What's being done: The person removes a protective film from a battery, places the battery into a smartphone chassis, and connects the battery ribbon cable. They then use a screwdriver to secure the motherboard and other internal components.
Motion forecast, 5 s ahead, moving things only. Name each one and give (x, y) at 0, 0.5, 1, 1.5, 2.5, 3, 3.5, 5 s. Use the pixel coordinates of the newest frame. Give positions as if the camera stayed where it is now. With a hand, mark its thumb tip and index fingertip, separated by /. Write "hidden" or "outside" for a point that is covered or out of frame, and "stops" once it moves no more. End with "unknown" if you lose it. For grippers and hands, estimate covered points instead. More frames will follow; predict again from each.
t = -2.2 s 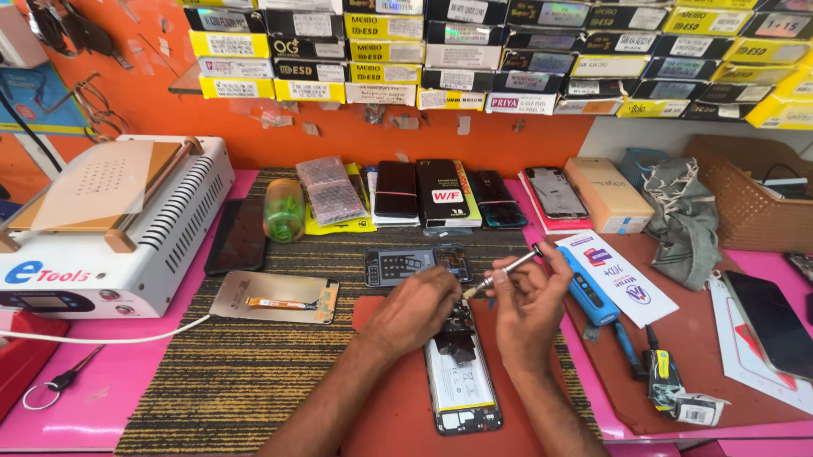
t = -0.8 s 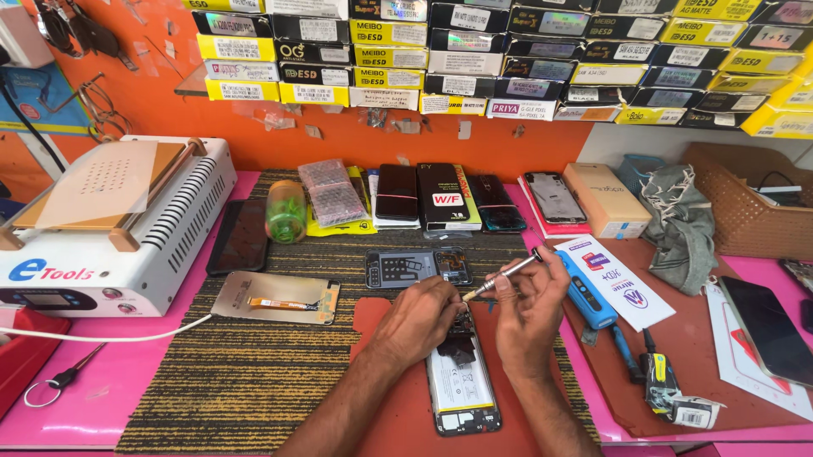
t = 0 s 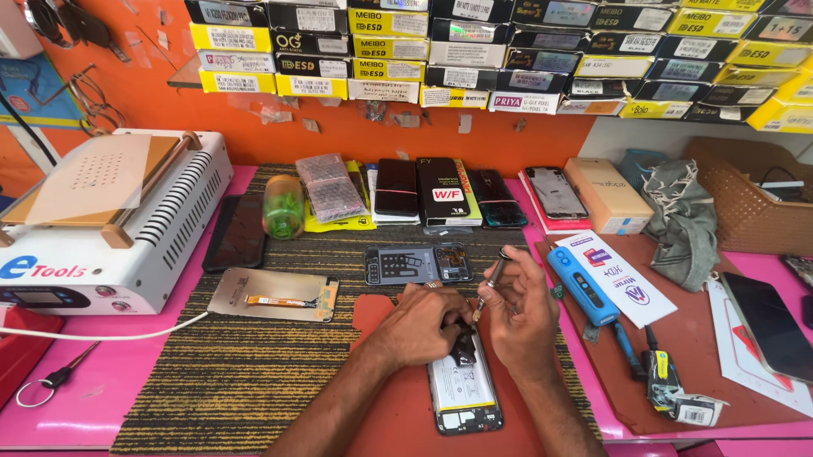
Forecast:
left hand: (449, 333)/(464, 326) (449, 333)/(469, 329) (448, 332)/(469, 328) (448, 332)/(468, 327) (428, 283)/(436, 271) (430, 282)/(436, 274) (431, 282)/(437, 274) (449, 287)/(446, 287)
right hand: (482, 288)/(508, 249) (481, 293)/(504, 255) (481, 294)/(505, 256) (477, 300)/(510, 264) (479, 298)/(500, 260) (480, 293)/(497, 256) (479, 299)/(500, 255) (489, 274)/(530, 244)

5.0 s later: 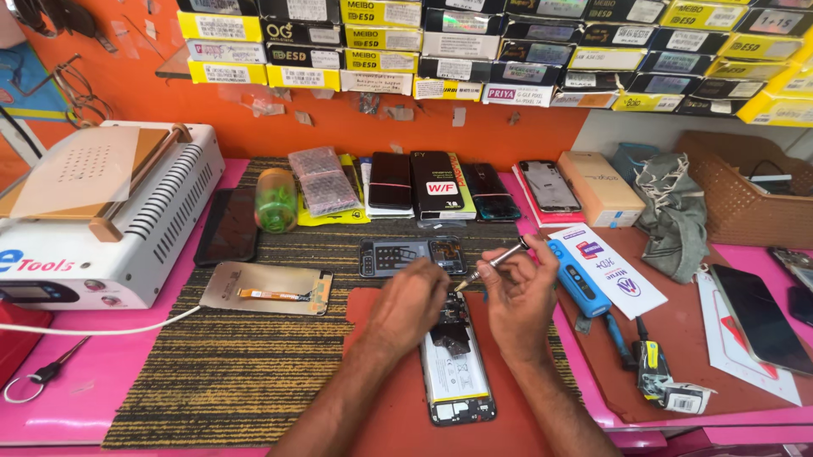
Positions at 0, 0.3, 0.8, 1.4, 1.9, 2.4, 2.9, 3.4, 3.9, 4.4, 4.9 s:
silver precision screwdriver: (492, 264) (494, 268) (487, 265) (458, 271) (436, 265) (441, 266) (430, 274) (422, 275) stops
left hand: (443, 279)/(441, 279) (451, 296)/(447, 295) (448, 297)/(447, 298) (401, 260)/(413, 257) stops
right hand: (483, 266)/(523, 235) (489, 267)/(532, 235) (477, 276)/(520, 232) (450, 283)/(484, 238) (431, 276)/(456, 230) (434, 277)/(459, 231) (426, 288)/(445, 242) (415, 284)/(435, 236) (411, 284)/(425, 237) stops

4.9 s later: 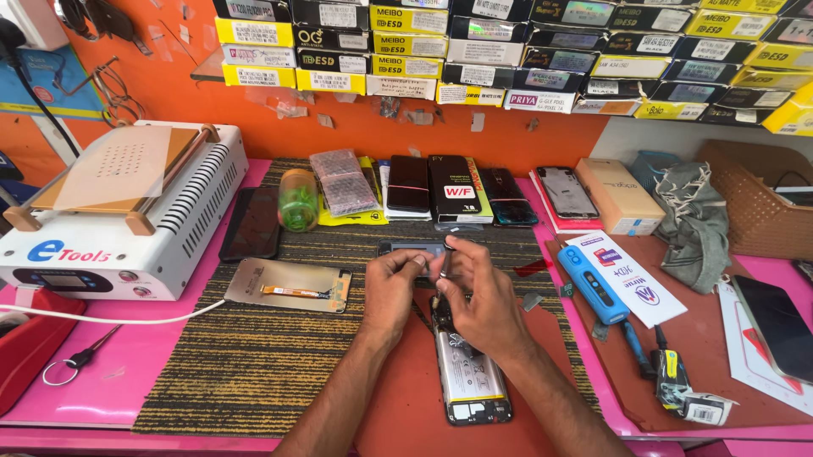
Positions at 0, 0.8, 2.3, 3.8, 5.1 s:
silver precision screwdriver: (445, 269) (522, 241) (509, 247) (521, 253) (502, 265)
left hand: (421, 258)/(432, 257) (429, 258)/(434, 256) (400, 252)/(401, 251) (485, 286)/(475, 285) (458, 296)/(475, 289)
right hand: (434, 283)/(449, 238) (518, 239)/(558, 215) (503, 245)/(539, 215) (520, 251)/(557, 222) (482, 267)/(518, 229)

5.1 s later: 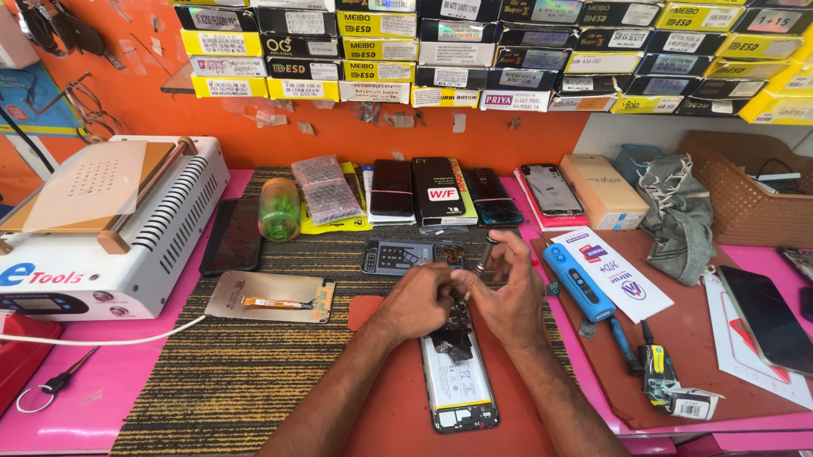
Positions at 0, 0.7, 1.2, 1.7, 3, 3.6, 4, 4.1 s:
left hand: (440, 300)/(457, 292) (428, 273)/(438, 261) (427, 274)/(439, 261) (428, 273)/(439, 261) (376, 263)/(384, 228) (390, 264)/(390, 260) (408, 260)/(395, 260) (416, 258)/(401, 262)
right hand: (461, 270)/(494, 230) (472, 265)/(489, 231) (471, 268)/(493, 234) (459, 272)/(492, 233) (474, 271)/(502, 235) (481, 269)/(502, 233) (487, 265)/(514, 230) (487, 264)/(517, 229)

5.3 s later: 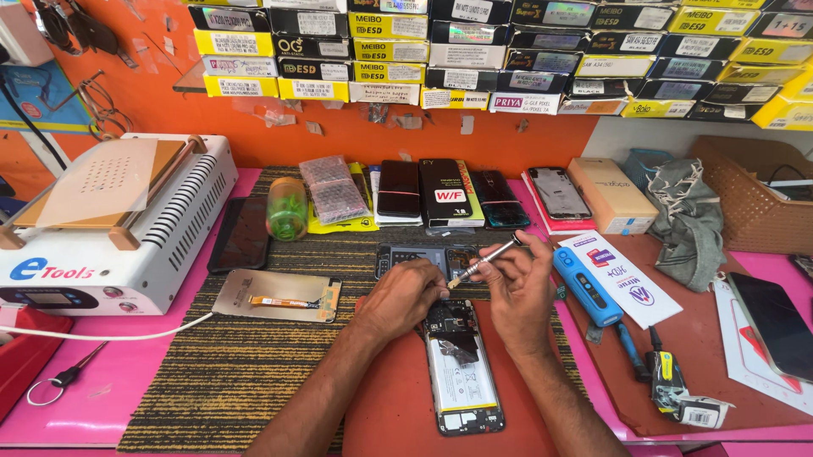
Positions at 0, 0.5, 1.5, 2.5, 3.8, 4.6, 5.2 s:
silver precision screwdriver: (484, 261) (465, 268) (459, 267) (452, 269) (455, 268) (517, 257) (518, 261)
left hand: (446, 292)/(441, 289) (423, 299)/(438, 298) (416, 276)/(425, 267) (371, 250)/(374, 239) (381, 258)/(387, 251) (371, 263)/(375, 240) (425, 272)/(430, 269)
right hand: (484, 263)/(515, 232) (461, 276)/(489, 236) (445, 273)/(472, 230) (446, 273)/(464, 235) (451, 273)/(466, 236) (515, 256)/(554, 231) (517, 256)/(554, 236)

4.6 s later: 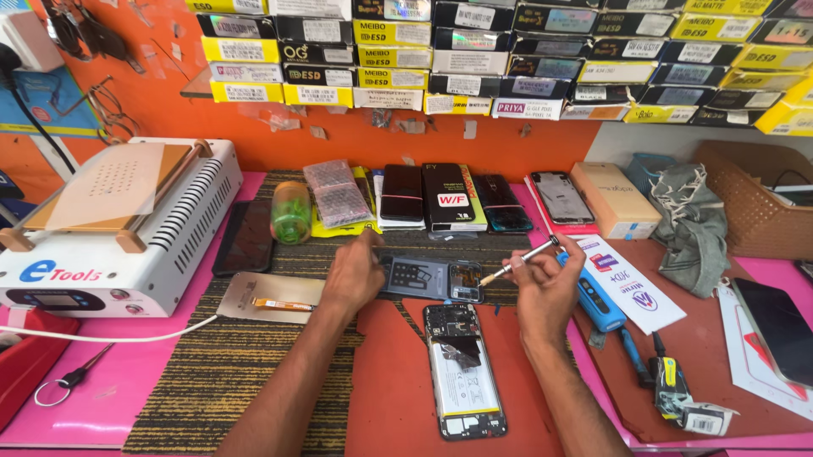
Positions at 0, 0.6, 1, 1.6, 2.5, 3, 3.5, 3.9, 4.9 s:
silver precision screwdriver: (518, 261) (519, 265) (517, 265) (517, 267) (522, 249) (493, 258) (496, 261) (494, 257) (510, 291)
blue-grey phone inner back frame: (429, 278) (429, 278) (429, 278) (429, 278) (429, 278) (429, 278) (429, 278) (437, 286) (467, 264)
left hand: (372, 267)/(377, 244) (426, 277)/(432, 273) (429, 271)/(425, 271) (392, 312)/(390, 315) (400, 280)/(405, 267) (403, 277)/(404, 280) (394, 268)/(393, 258) (376, 269)/(372, 258) (359, 259)/(362, 255)
right hand: (516, 260)/(555, 236) (518, 261)/(555, 241) (518, 262)/(554, 241) (518, 260)/(554, 241) (516, 267)/(531, 227) (493, 281)/(489, 268) (484, 283)/(486, 271) (487, 276)/(489, 267) (519, 260)/(527, 252)

